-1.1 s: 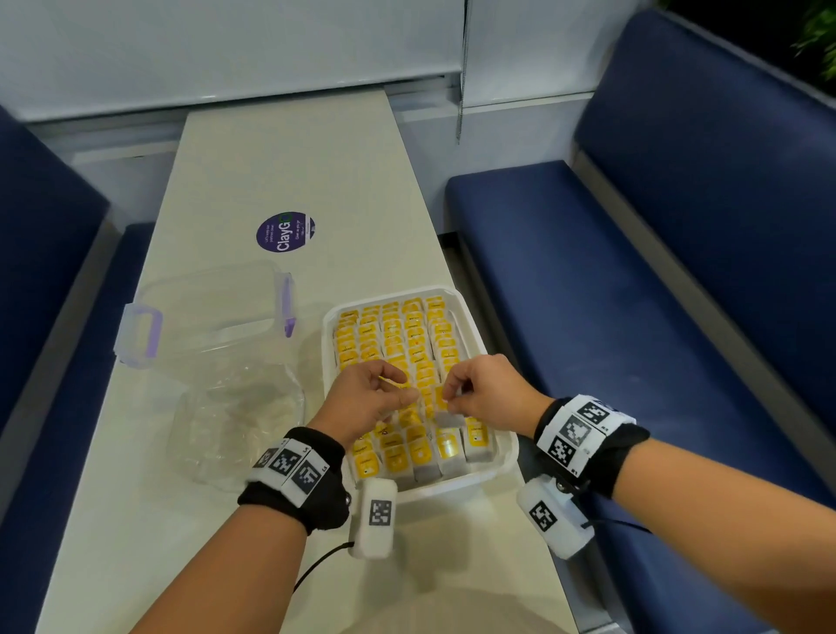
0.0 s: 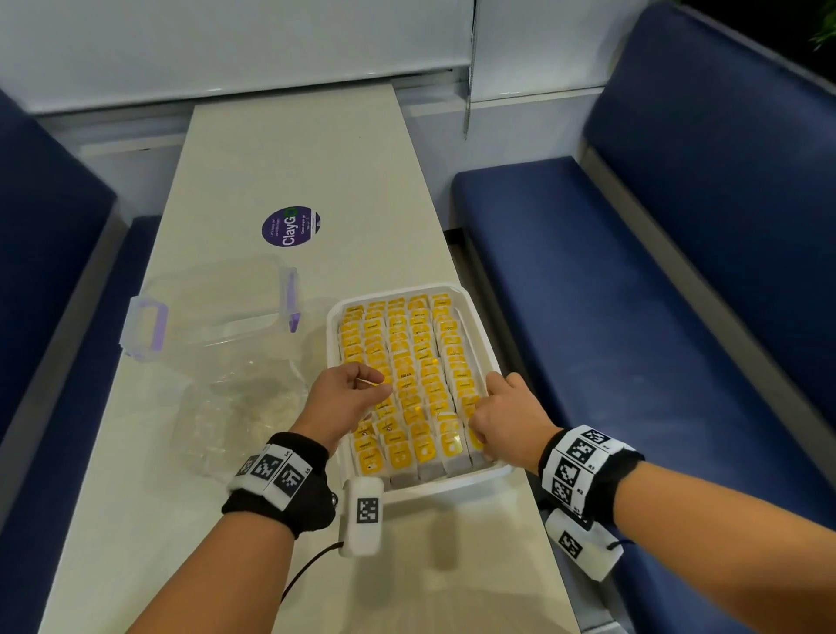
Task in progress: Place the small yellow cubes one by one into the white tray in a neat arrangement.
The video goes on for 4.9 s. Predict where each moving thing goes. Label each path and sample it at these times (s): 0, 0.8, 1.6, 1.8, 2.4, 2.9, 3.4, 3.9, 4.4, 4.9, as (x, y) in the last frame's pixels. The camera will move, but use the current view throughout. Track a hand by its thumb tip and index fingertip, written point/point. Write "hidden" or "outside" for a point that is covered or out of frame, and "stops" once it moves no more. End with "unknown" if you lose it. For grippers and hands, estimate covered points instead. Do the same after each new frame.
small white tea packet with yellow label: hidden (380, 400) (397, 368) (399, 369) (414, 371) (402, 363) (396, 394) (399, 448) (416, 459) (416, 453)
left hand: (388, 386)/(383, 383) (350, 329)/(393, 356) (396, 379)/(394, 370) (419, 384)/(390, 349) (389, 369)/(392, 374) (402, 362)/(398, 366) (395, 373)/(393, 380) (365, 416)/(353, 405) (363, 435)/(346, 417) (361, 442)/(347, 418)
right hand: (482, 444)/(489, 433) (394, 409)/(376, 382) (402, 353)/(394, 349) (404, 351)/(391, 348) (418, 348)/(404, 316) (406, 367)/(406, 333) (399, 395)/(399, 388) (407, 460)/(405, 450) (432, 473)/(425, 468) (433, 460)/(426, 462)

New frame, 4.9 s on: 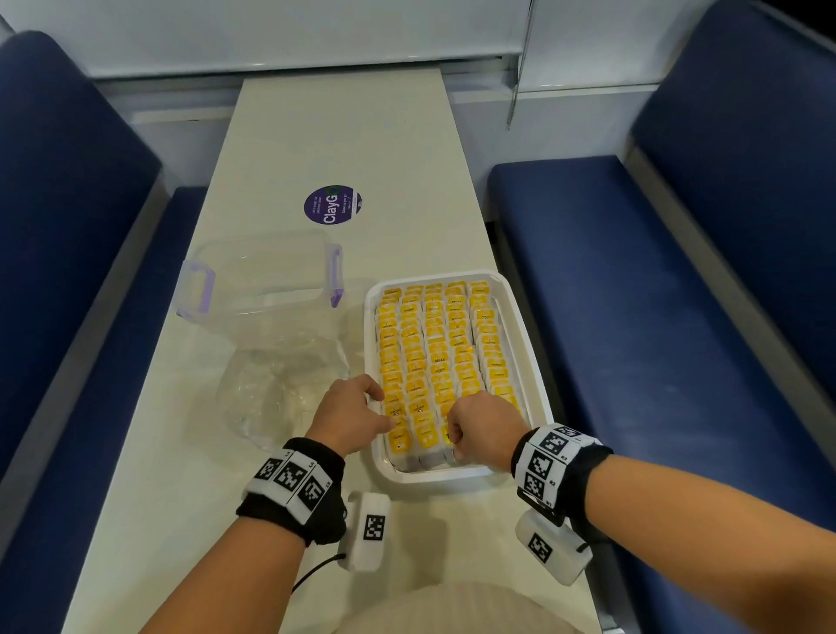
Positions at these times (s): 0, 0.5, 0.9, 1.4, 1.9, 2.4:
clear plastic bag: (280, 392) (280, 392) (280, 392) (276, 385) (292, 407) (299, 360)
left hand: (395, 420)/(382, 396) (403, 423)/(397, 403) (379, 416)/(375, 403) (331, 386)/(321, 378) (237, 442)/(236, 408) (297, 338)/(299, 305)
right hand: (464, 445)/(457, 446) (464, 445)/(464, 440) (441, 428)/(438, 422) (412, 407)/(422, 400) (328, 372)/(322, 355) (299, 345)/(297, 316)

